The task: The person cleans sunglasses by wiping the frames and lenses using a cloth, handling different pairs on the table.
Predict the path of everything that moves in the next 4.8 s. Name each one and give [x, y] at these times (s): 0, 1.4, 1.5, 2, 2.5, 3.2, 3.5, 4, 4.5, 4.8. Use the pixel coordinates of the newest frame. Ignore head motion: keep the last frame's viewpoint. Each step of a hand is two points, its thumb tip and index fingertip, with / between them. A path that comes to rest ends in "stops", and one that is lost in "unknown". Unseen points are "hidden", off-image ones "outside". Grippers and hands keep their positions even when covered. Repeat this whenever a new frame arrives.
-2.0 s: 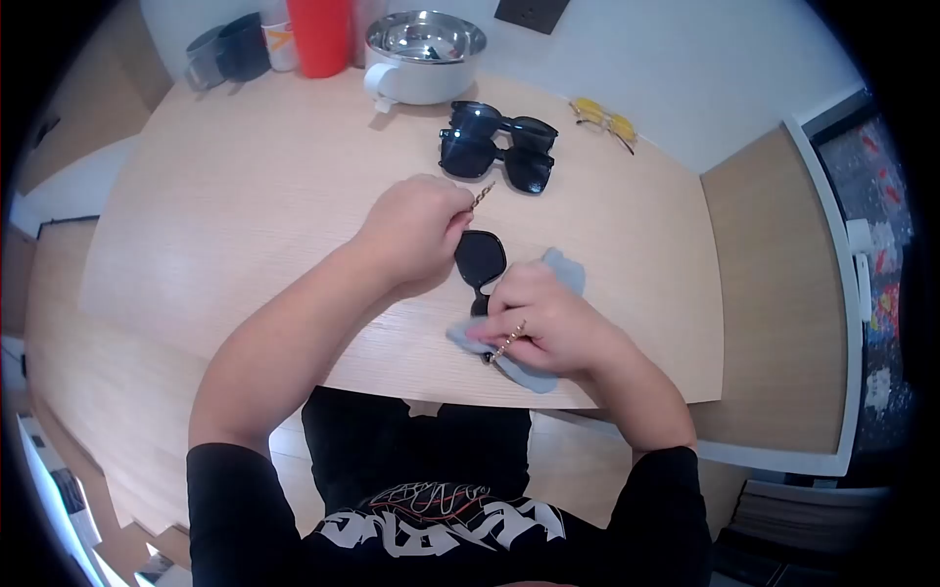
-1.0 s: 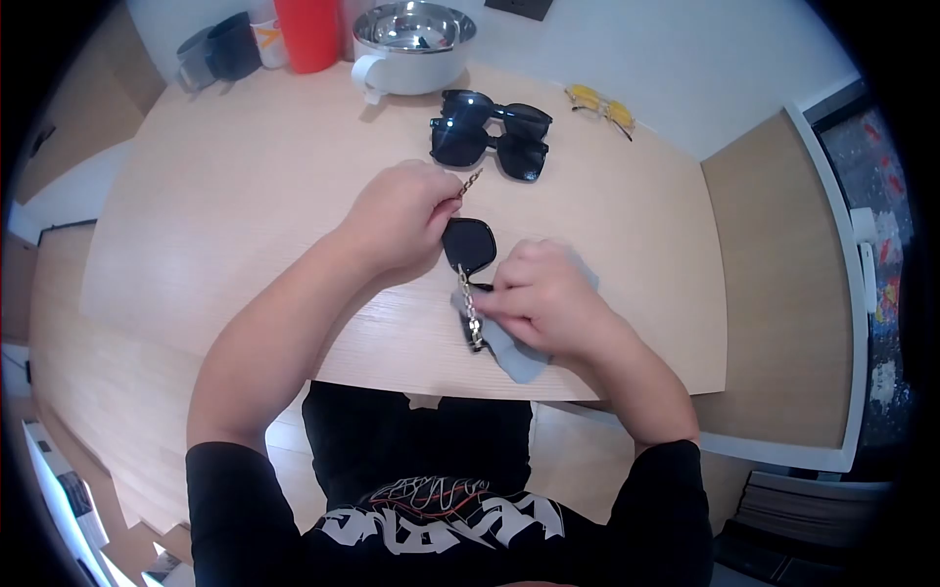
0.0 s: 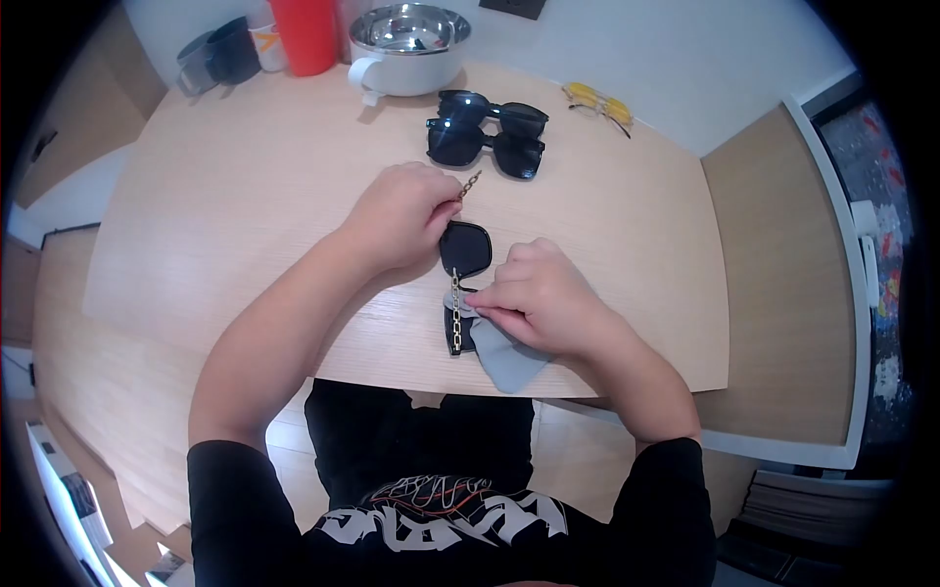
black sunglasses with gold chain arms: [464, 283] [467, 283] [468, 283] [469, 284] [477, 277] [505, 306] stops
gray cleaning cloth: [505, 346] [500, 332] [500, 333] [501, 337] [525, 322] [561, 282] [539, 328] [561, 330] [595, 281] [595, 281]
left hand: [454, 208]/[447, 209] [456, 210]/[446, 212] [455, 211]/[446, 212] [458, 210]/[446, 212] [447, 207]/[433, 213] [467, 263]/[468, 255] [467, 274]/[472, 264] [460, 276]/[463, 265] [453, 287]/[457, 272] [458, 282]/[460, 272]
right hand: [490, 317]/[477, 315] [492, 306]/[489, 293] [489, 309]/[489, 296] [490, 299]/[499, 297] [528, 277]/[532, 276] [570, 235]/[571, 231] [545, 308]/[534, 297] [573, 304]/[572, 297] [528, 309]/[528, 302] [530, 321]/[535, 310]

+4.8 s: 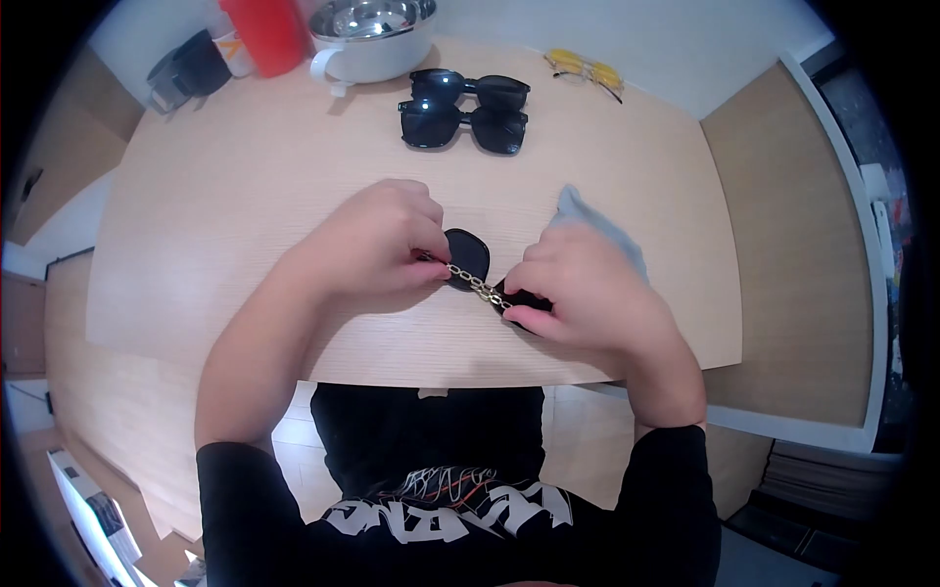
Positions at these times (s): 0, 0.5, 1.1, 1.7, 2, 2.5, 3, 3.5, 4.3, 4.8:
black sunglasses with gold chain arms: [489, 289] [479, 276] [641, 193] [658, 202] [657, 202] [656, 199] [627, 158] [639, 136] [653, 100] [641, 89]
left hand: [436, 273]/[437, 263] [424, 276]/[419, 270] [442, 250]/[421, 237] [448, 250]/[426, 241] [449, 249]/[432, 241] [452, 249]/[433, 240] [451, 239]/[430, 229] [447, 234]/[423, 224] [462, 222]/[442, 215] [468, 227]/[446, 209]
right hand: [518, 309]/[522, 297] [499, 291]/[501, 283] [670, 191]/[665, 188] [675, 187]/[673, 184] [678, 200]/[676, 198] [682, 204]/[676, 202] [648, 155]/[643, 155] [659, 133]/[654, 131] [669, 98]/[664, 99] [652, 78]/[649, 74]

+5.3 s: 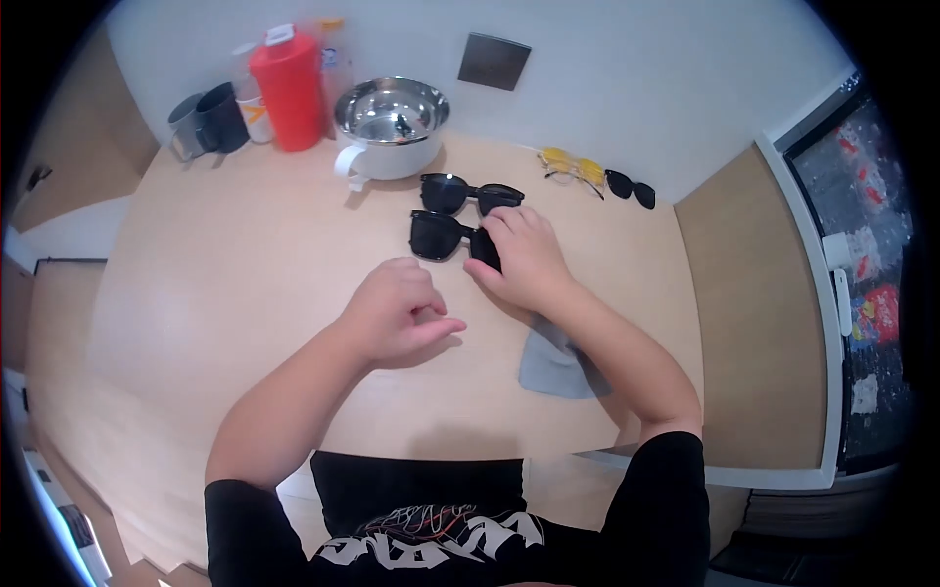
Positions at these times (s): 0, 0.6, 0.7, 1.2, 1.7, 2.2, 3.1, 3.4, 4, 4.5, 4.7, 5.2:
large black square sunglasses: [464, 236] [475, 254] [477, 252] [423, 274] [426, 286] [429, 278] [419, 289] [384, 246] [353, 221] [371, 246] [372, 255] [369, 258]
left hand: [454, 329]/[432, 317] [432, 292]/[423, 292] [429, 284]/[425, 270] [433, 302]/[435, 270] [436, 301]/[446, 275] [433, 298]/[437, 275] [428, 306]/[426, 303] [376, 284]/[392, 261] [314, 292]/[407, 227] [390, 288]/[430, 276] [389, 307]/[430, 282] [403, 326]/[415, 268]
right hand: [476, 264]/[488, 226] [464, 283]/[481, 244] [494, 274]/[478, 245] [450, 296]/[427, 283] [463, 290]/[460, 285] [451, 292]/[442, 292] [459, 310]/[466, 295] [455, 299]/[464, 291] [427, 321]/[429, 326] [451, 304]/[455, 294] [452, 312]/[444, 299] [455, 305]/[446, 296]

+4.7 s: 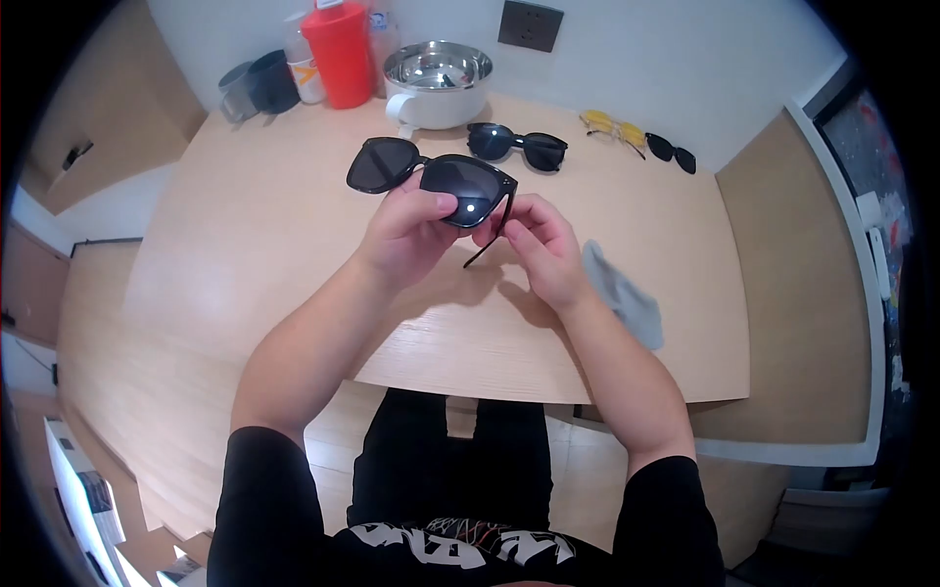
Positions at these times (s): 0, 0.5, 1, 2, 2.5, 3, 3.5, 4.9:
gray cleaning cloth: [624, 298] [624, 298] [624, 298] [538, 254] [557, 274] [561, 258] [562, 257] [557, 263]
large black square sunglasses: [426, 172] [423, 177] [434, 162] [487, 179] [502, 178] [529, 236] stops
left hand: [444, 198]/[484, 185] [456, 226]/[468, 176] [475, 237]/[469, 164] [482, 257]/[480, 181] [477, 245]/[492, 180] [500, 270]/[515, 234] [507, 280]/[518, 241] [503, 294]/[514, 243]
right hand: [504, 226]/[496, 214] [507, 217]/[497, 212] [552, 196]/[546, 185] [532, 232]/[534, 212] [569, 230]/[568, 218] [581, 216]/[589, 192] [562, 222]/[589, 189] [569, 216]/[588, 192]

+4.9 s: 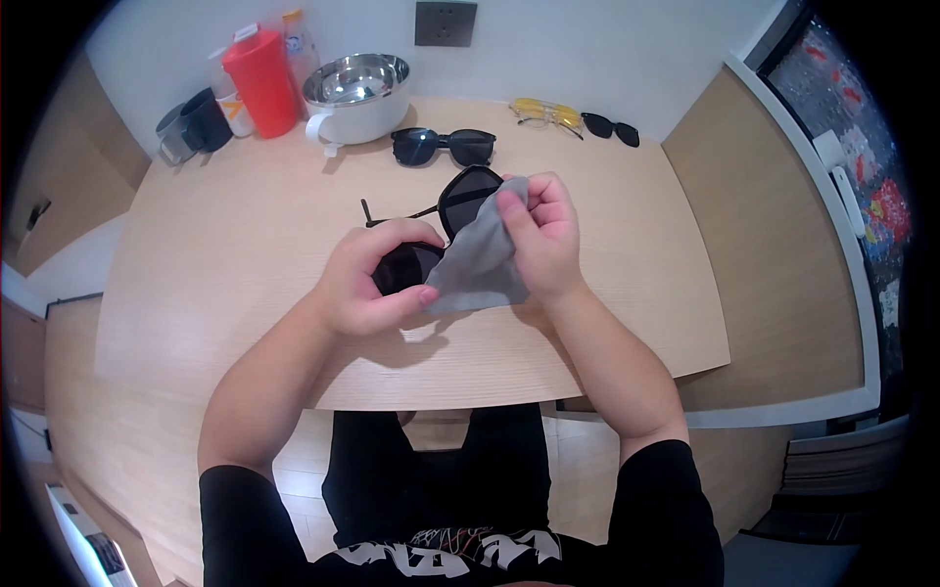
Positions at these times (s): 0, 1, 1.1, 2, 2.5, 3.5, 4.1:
gray cleaning cloth: [482, 258] [471, 259] [477, 260] [461, 274] [463, 267] [465, 270] [473, 262]
left hand: [427, 300]/[434, 245] [434, 310]/[440, 255] [439, 311]/[445, 256] [452, 325]/[450, 263] [443, 319]/[442, 261] [445, 318]/[442, 261] [445, 311]/[447, 251]
right hand: [491, 207]/[511, 178] [479, 212]/[507, 195] [490, 203]/[515, 188] [466, 210]/[492, 205] [469, 213]/[497, 193] [465, 210]/[492, 196] [472, 211]/[510, 174]

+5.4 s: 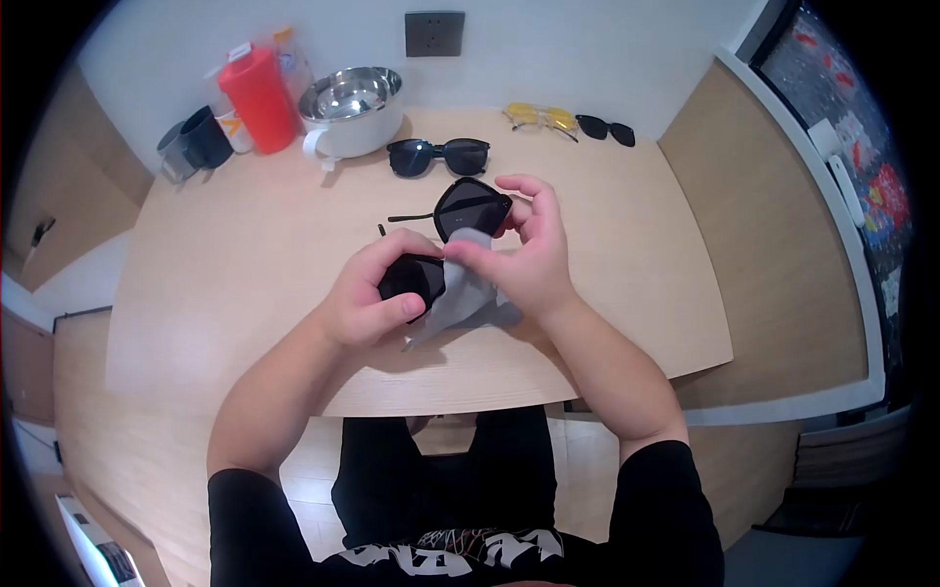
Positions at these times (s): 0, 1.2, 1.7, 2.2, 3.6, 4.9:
gray cleaning cloth: [463, 293] [473, 277] [470, 276] [465, 278] [450, 286] [466, 294]
large black square sunglasses: [444, 247] [454, 255] [446, 245] [440, 253] [432, 248] [446, 221]
left hand: [419, 308]/[436, 263] [445, 294]/[445, 275] [431, 275]/[438, 271] [441, 295]/[436, 271] [383, 284]/[422, 255] [403, 337]/[446, 229]
right hand: [472, 218]/[499, 186] [470, 207]/[498, 191] [492, 187]/[496, 185] [449, 232]/[474, 200] [463, 230]/[487, 182] [462, 223]/[481, 240]

